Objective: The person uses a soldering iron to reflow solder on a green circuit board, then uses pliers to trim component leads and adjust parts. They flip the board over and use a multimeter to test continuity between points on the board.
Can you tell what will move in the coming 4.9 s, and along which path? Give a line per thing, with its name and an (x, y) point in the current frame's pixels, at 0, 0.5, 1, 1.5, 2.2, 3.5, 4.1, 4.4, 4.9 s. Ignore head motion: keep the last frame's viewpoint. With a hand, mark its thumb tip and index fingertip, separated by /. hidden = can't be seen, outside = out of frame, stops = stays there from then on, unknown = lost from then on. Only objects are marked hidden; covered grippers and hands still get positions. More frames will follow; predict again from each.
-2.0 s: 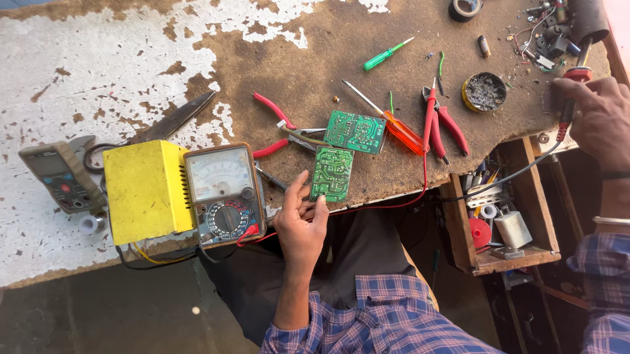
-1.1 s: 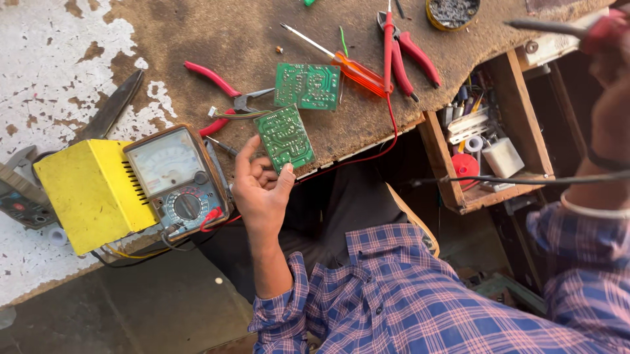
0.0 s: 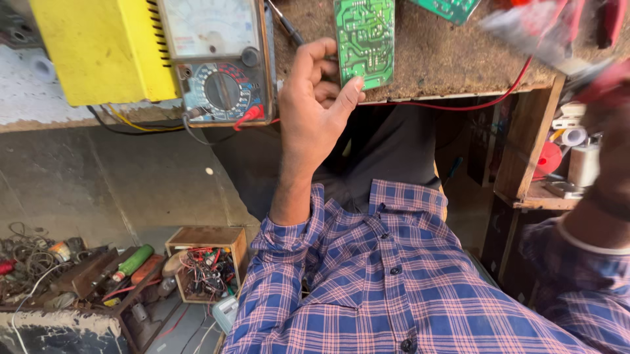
green circuit board with wire connector: (365, 41) (371, 60) (370, 63) (370, 63) (371, 63) (370, 68) (368, 69) (368, 64) (365, 38)
red and black soldering iron: (600, 84) (472, 134) (465, 137) (454, 150) (460, 143) (461, 144) (456, 146) (466, 143) hidden
left hand: (359, 79)/(338, 43) (365, 84)/(339, 48) (365, 84)/(341, 51) (364, 84)/(341, 56) (365, 87)/(340, 59) (363, 87)/(341, 63) (363, 85)/(340, 61) (365, 85)/(340, 59) (363, 85)/(336, 50)
right hand: (599, 89)/(598, 80) (473, 145)/(483, 132) (463, 148)/(475, 136) (444, 164)/(457, 151) (455, 155)/(470, 142) (459, 157)/(471, 144) (448, 161)/(462, 147) (470, 157)/(480, 146) outside

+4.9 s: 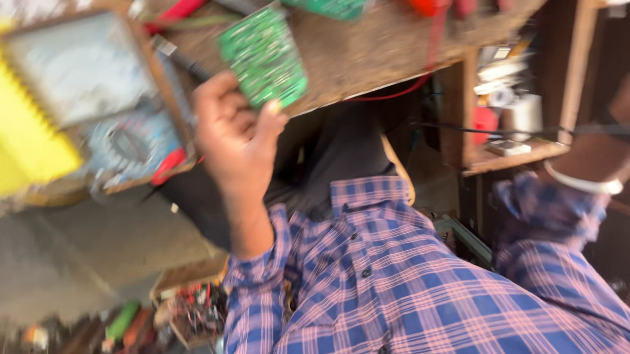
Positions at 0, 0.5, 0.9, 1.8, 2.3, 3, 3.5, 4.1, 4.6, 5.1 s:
green circuit board with wire connector: (263, 59) (264, 59) (274, 62) (274, 76) (273, 80) (276, 71) (278, 72) (277, 80) (273, 82) (270, 71)
left hand: (276, 104)/(238, 78) (278, 97)/(244, 78) (267, 102)/(249, 76) (263, 108)/(244, 86) (264, 107)/(245, 85) (244, 104)/(240, 74) (245, 106)/(244, 75) (234, 108)/(241, 69) (301, 140)/(240, 64) (303, 122)/(242, 54)
right hand: (558, 74)/(577, 60) outside (456, 33)/(468, 6) (304, 115)/(284, 107) (301, 116)/(288, 99) (303, 123)/(296, 21) (312, 72)/(293, 23) (308, 89)/(304, 39) (311, 70)/(308, 50) (309, 72)/(295, 31)

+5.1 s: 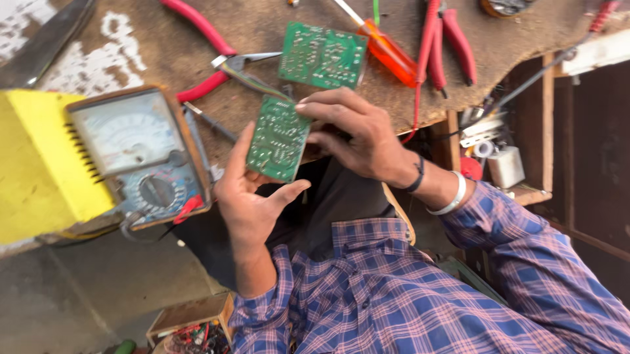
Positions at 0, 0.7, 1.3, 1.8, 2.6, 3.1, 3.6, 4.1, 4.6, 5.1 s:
green circuit board with wire connector: (279, 139) (255, 145) (247, 156) (245, 157) (245, 154) (255, 164) (304, 160) (293, 168) (289, 172) (288, 159)
red-handled long-nose pliers: (226, 63) (226, 63) (226, 9) (405, 53) (333, 130) (333, 127) (354, 106) (338, 119) (338, 115) (357, 107)
teal-green circuit board: (323, 56) (320, 23) (359, 18) (312, 76) stops
left hand: (306, 182)/(254, 123) (289, 183)/(232, 137) (281, 195)/(238, 145) (278, 199)/(238, 145) (262, 213)/(236, 141) (223, 214)/(259, 151) (320, 204)/(278, 149) (318, 184)/(271, 159) (335, 199)/(250, 129) (346, 188)/(274, 116)
right hand: (311, 138)/(301, 109) (279, 122)/(256, 49) (244, 19)/outside (437, 54)/(434, 17) (334, 136)/(307, 119) (325, 130)/(296, 114) (340, 114)/(318, 95) (334, 125)/(307, 104) (323, 130)/(307, 110) (345, 114)/(314, 94)

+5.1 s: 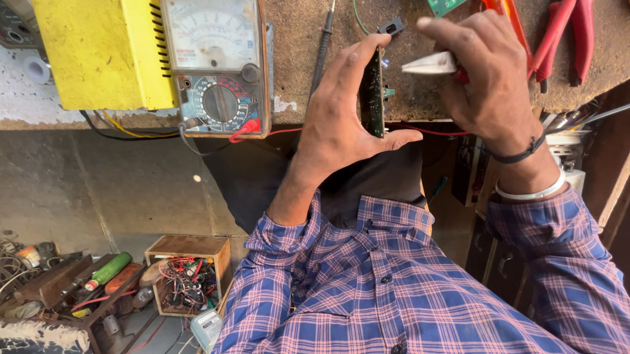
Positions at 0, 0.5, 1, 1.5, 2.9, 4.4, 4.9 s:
red-handled long-nose pliers: (450, 65) (433, 84) (487, 41) (509, 49) (431, 129) (421, 136) (421, 135)
left hand: (420, 142)/(381, 39) (412, 130)/(393, 32) (421, 126)/(386, 36) (433, 137)/(387, 34) (394, 122)/(371, 47) (401, 117)/(365, 40) (404, 123)/(363, 45)
right hand: (443, 64)/(425, 30) (428, 81)/(417, 61) (504, 59)/outside (487, 74)/outside (393, 126)/(396, 116) (395, 115)/(388, 118) (391, 119)/(384, 121)

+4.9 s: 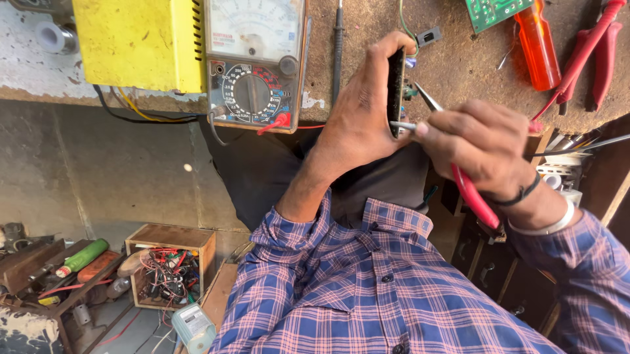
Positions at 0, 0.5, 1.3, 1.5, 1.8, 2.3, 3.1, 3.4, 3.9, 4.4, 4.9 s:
green circuit board with wire connector: (396, 90) (398, 87) (396, 87) (394, 85) (399, 84) (394, 81) (393, 78) (395, 80) (394, 82) (399, 83) (393, 78)
red-handled long-nose pliers: (450, 143) (459, 92) (452, 126) (453, 85) (457, 125) (452, 118) (448, 131) (455, 73) (460, 64) (460, 102) (563, 34)
left hand: (429, 129)/(404, 48) (415, 122)/(406, 41) (414, 118)/(406, 39) (414, 114)/(403, 31) (419, 115)/(406, 37) (425, 113)/(405, 28) (424, 114)/(401, 33) (419, 112)/(404, 27) (417, 113)/(404, 28) stops
right hand: (420, 124)/(414, 125) (424, 73)/(425, 72) (427, 106)/(416, 106) (420, 69)/(427, 68) (429, 117)/(419, 115) (420, 95)/(415, 95) (426, 111)/(417, 116) (432, 59)/(428, 64) (436, 42)/(431, 43) (440, 76)/(430, 77) (542, 33)/(542, 26)

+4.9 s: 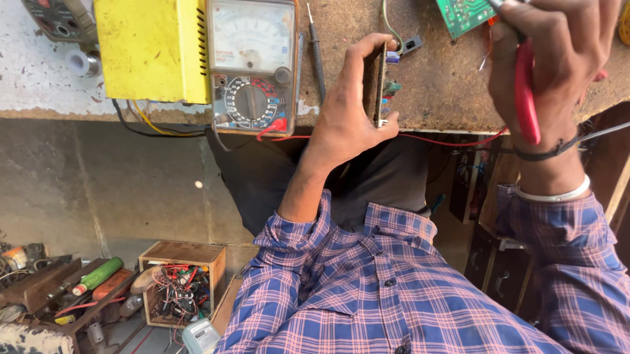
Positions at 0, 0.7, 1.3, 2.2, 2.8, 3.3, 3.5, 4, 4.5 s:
green circuit board with wire connector: (377, 84) (380, 83) (380, 102) (362, 99) (376, 76) (394, 72) (401, 72) (401, 73) (394, 55)
red-handled long-nose pliers: (527, 34) (532, 13) (551, 9) stops
left hand: (399, 114)/(384, 39) (410, 119)/(383, 43) (405, 127)/(396, 52) (362, 113)/(386, 59) (432, 99)/(348, 26) (397, 80)/(355, 32) (383, 71)/(376, 41) (375, 70)/(365, 50) (366, 71)/(357, 59)
right hand: (511, 35)/(509, 29) (549, 61)/(539, 10) (416, 96)/(394, 72) (424, 110)/(415, 54) (419, 118)/(420, 62) (428, 72)/(443, 27) (430, 76)/(451, 21) (414, 96)/(443, 25) (447, 89)/(482, 38)

